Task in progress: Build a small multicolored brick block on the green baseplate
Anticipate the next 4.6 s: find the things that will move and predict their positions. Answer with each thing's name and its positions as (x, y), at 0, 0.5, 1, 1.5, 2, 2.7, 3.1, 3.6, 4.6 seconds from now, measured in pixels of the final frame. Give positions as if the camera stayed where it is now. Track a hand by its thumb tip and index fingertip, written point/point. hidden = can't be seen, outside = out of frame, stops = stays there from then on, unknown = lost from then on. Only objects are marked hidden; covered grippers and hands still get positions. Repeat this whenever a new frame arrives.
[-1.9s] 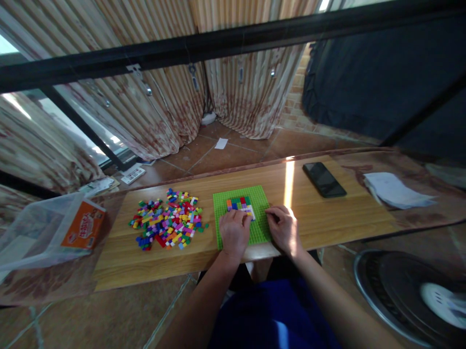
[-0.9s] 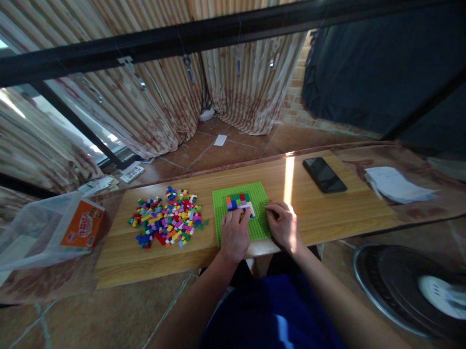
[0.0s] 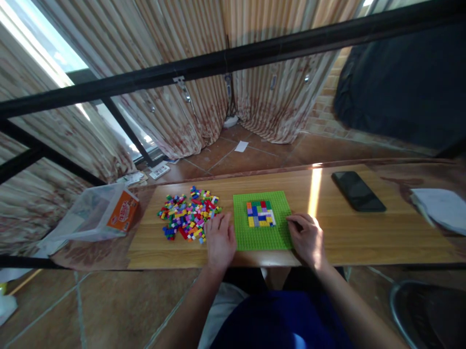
long thin red brick: (210, 206) (210, 206) (210, 206) (221, 208) (234, 211) (259, 217) stops
left hand: (230, 226)/(231, 214) (215, 216)/(216, 209) (211, 217)/(215, 212) (209, 204)/(214, 202) (232, 213)/(234, 214) (257, 220)/(260, 221) (257, 216)/(261, 217) (258, 219)/(260, 221) (208, 226)/(209, 218)

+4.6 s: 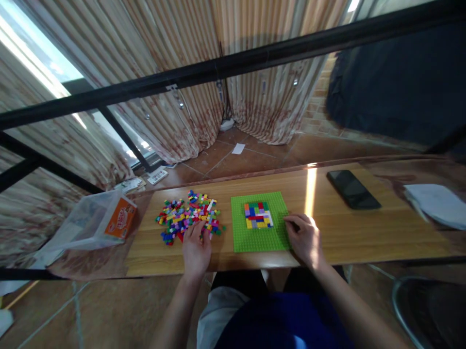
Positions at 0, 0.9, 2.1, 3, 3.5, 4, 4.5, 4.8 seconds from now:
small yellow brick: hidden hidden (240, 215) (219, 215) (208, 215) hidden hidden hidden
left hand: (206, 230)/(207, 222) (202, 221)/(204, 215) (241, 218)/(240, 217) (228, 222)/(232, 222) (207, 219)/(213, 214) (204, 218)/(207, 212) (214, 217)/(216, 216) (234, 217)/(239, 213)

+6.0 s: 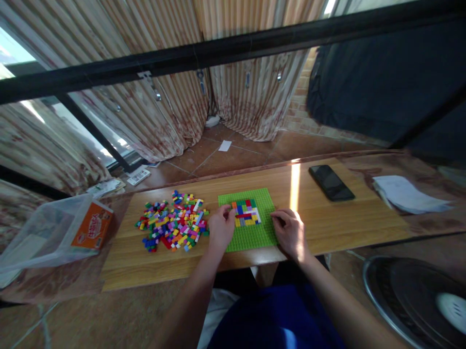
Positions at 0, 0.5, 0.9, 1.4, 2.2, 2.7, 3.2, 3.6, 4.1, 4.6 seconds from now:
left hand: (232, 211)/(231, 208) (235, 210)/(233, 209) (222, 215)/(225, 212) (195, 238)/(199, 234) (225, 223)/(228, 220) (232, 221)/(233, 214) (232, 220)/(236, 216) (232, 220)/(235, 214) (230, 215)/(232, 210) (233, 215)/(234, 212)

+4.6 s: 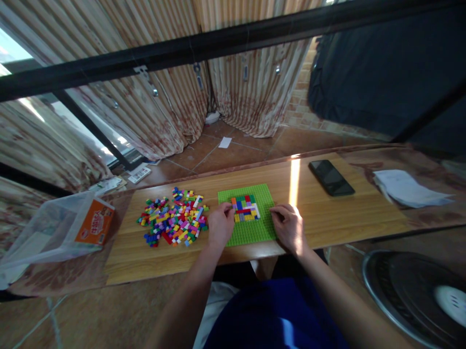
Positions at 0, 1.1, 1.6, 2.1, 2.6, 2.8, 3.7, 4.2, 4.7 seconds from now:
wide red brick: hidden hidden hidden (200, 208) (237, 215) (244, 212) stops
left hand: (233, 210)/(234, 207) (179, 205)/(182, 197) (176, 204)/(181, 203) (200, 213)/(201, 212) (232, 219)/(234, 219) (237, 216)/(240, 216) (234, 210)/(232, 206) (236, 210)/(232, 206) (238, 207)/(233, 206)

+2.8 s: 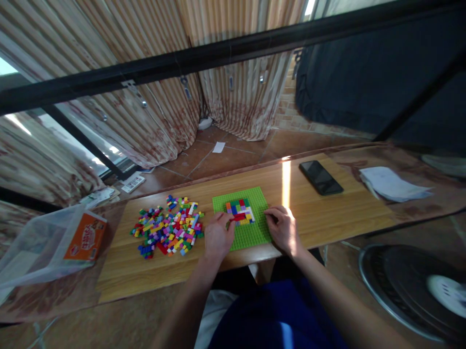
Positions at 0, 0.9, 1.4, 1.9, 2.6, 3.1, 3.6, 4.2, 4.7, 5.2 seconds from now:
left hand: (232, 221)/(235, 221) (229, 216)/(227, 212) (231, 215)/(227, 211) (233, 212)/(228, 211) (240, 214)/(228, 211) (219, 252)/(219, 242) (181, 258)/(181, 251) (178, 251)/(180, 242) (181, 251)/(186, 245) (151, 250)/(144, 248)

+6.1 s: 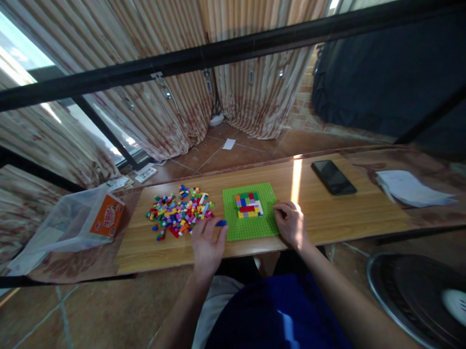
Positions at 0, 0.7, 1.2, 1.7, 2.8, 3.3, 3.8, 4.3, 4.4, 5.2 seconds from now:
dark blue brick: (221, 223) (250, 212) (249, 212) hidden (249, 213) stops
left hand: (223, 225)/(219, 219) (252, 216)/(246, 209) (252, 226)/(251, 212) (252, 225)/(253, 213) (206, 243)/(209, 235) (189, 241)/(191, 236) stops

